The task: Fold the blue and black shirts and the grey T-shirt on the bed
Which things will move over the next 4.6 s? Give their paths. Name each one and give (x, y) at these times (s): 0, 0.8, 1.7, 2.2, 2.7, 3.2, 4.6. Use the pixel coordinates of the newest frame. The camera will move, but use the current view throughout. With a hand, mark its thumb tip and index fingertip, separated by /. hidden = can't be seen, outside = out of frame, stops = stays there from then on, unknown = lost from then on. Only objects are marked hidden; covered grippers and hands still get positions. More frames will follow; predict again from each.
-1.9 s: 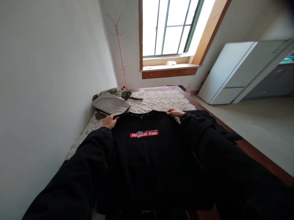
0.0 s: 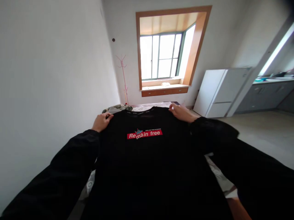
black T-shirt with red logo: (149, 165) (147, 160) (146, 159) stops
left hand: (113, 115)/(113, 117) (128, 130)/(126, 131) (130, 135)/(129, 131) (132, 136)/(130, 131) (134, 134)/(131, 129) (134, 136)/(132, 131) (107, 163)/(105, 166)

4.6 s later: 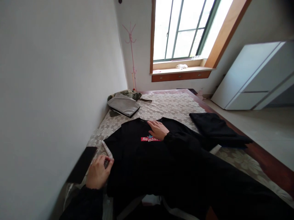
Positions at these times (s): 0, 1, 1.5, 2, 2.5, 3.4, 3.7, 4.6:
left hand: (112, 158)/(110, 160) (115, 159)/(115, 158) (118, 157)/(111, 153) (121, 158)/(124, 155) (119, 158)/(123, 151) (116, 160)/(120, 159) (119, 135)/(123, 135) (123, 126)/(123, 126)
right hand: (150, 131)/(147, 123) (104, 139)/(102, 140) (115, 129)/(116, 128) (137, 132)/(137, 130) (139, 135)/(137, 132) (138, 135)/(136, 132) (138, 135)/(136, 131) (126, 159)/(125, 155)

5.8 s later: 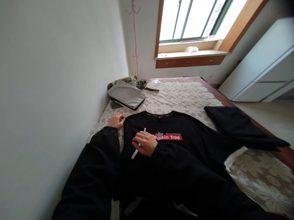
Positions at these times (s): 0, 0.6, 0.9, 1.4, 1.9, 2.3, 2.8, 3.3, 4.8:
left hand: (124, 120)/(125, 121) (127, 119)/(127, 119) (127, 119)/(127, 119) (129, 119)/(129, 116) (123, 126)/(124, 124) (121, 159)/(122, 154) (116, 160)/(119, 157) (116, 161)/(122, 158) (123, 147)/(120, 145)
right hand: (132, 145)/(133, 143) (143, 130)/(143, 130) (145, 131)/(142, 127) (144, 133)/(141, 132) (144, 133)/(141, 124) (139, 137)/(136, 133) (143, 137)/(138, 132) (134, 160)/(129, 153) (130, 155)/(125, 140)

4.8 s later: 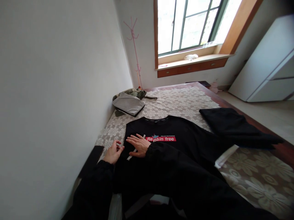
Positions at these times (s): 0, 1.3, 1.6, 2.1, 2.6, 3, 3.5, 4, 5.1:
left hand: (123, 147)/(121, 145) (120, 154)/(119, 159) (120, 156)/(118, 161) (123, 149)/(125, 145) (138, 138)/(138, 129) (163, 140)/(167, 134) (197, 140)/(195, 134) (196, 129)/(196, 126) (184, 129)/(193, 125)
right hand: (129, 154)/(125, 141) (126, 124)/(126, 124) (126, 123)/(127, 123) (129, 123)/(127, 119) (173, 159)/(170, 152) (225, 154)/(227, 154) (218, 154)/(216, 148) (216, 147)/(217, 127) (212, 163)/(210, 164)

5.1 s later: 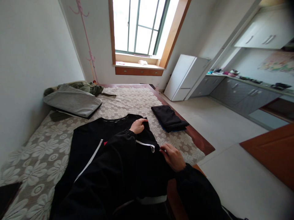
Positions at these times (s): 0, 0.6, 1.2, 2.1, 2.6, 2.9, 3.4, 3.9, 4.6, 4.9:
left hand: (142, 126)/(148, 121) (141, 126)/(147, 119) (143, 127)/(148, 120) (146, 123)/(149, 120) (149, 126)/(151, 123) stops
right hand: (162, 150)/(161, 150) (167, 148)/(165, 149) (162, 149)/(155, 148) (169, 135)/(169, 132) unknown

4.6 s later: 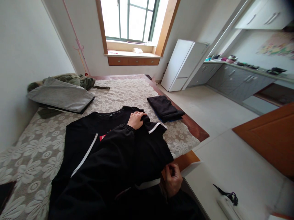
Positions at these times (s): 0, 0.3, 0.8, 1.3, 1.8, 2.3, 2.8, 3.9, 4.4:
left hand: (144, 120)/(147, 116) (143, 120)/(147, 114) (145, 117)/(146, 112) (146, 115)/(144, 114) (147, 113)/(145, 113) (146, 115)/(145, 114) (145, 113)/(144, 113) (145, 119)/(147, 116) (144, 118)/(146, 111)
right hand: (168, 165)/(167, 168) (174, 166)/(175, 168) (173, 164)/(174, 163) (174, 163)/(173, 164) (178, 156)/(178, 158) (166, 138)/(167, 140) (161, 131)/(164, 134) (158, 133)/(159, 132) (157, 130)/(157, 123)

